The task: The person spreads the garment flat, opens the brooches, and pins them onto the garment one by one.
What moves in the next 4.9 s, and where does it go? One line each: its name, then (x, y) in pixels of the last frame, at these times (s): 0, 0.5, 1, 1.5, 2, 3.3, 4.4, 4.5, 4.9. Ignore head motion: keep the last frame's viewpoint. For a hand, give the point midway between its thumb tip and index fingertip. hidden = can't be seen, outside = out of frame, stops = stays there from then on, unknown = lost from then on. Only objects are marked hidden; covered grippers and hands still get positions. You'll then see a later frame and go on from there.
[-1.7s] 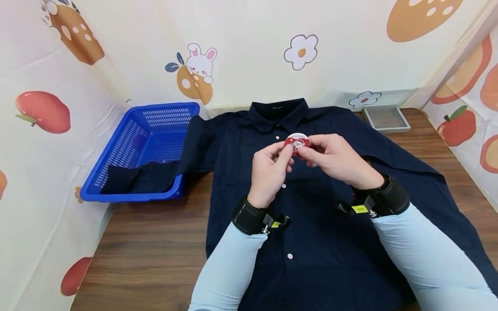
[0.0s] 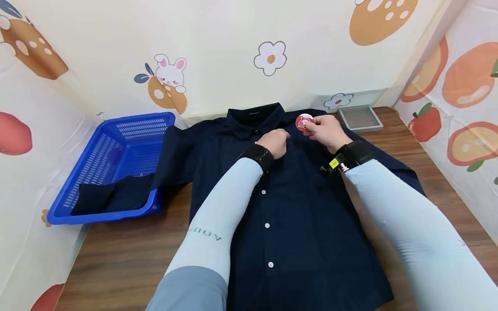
round red and white brooch: (304, 123) (292, 120) (288, 123) (292, 127) (290, 128) (286, 124) (287, 126) stops
left hand: (288, 138) (281, 135) (279, 135) (278, 133) stops
right hand: (305, 124) (292, 121) (289, 124) (292, 128) (292, 130) (289, 123) (291, 124) (290, 123) (288, 127)

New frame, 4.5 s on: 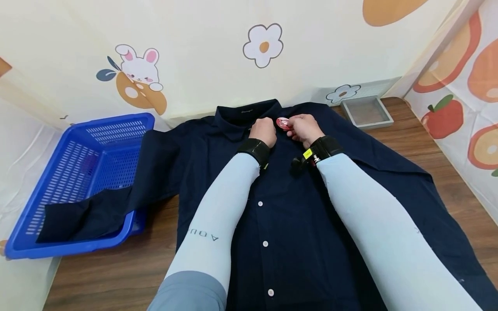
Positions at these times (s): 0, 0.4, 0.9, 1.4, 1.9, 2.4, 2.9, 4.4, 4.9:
right hand: (287, 120) (286, 126) (285, 124) (283, 125) (281, 124) stops

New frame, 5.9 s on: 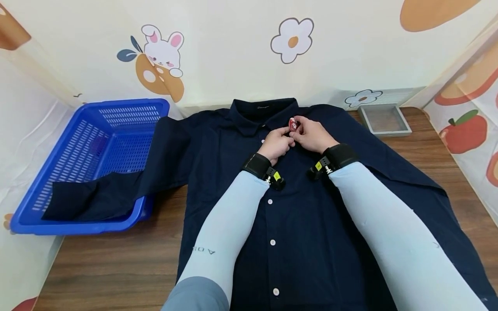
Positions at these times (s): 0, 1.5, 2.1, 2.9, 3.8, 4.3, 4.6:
left hand: (294, 132) (294, 132) (293, 133) (291, 133) (278, 153) (277, 153) unknown

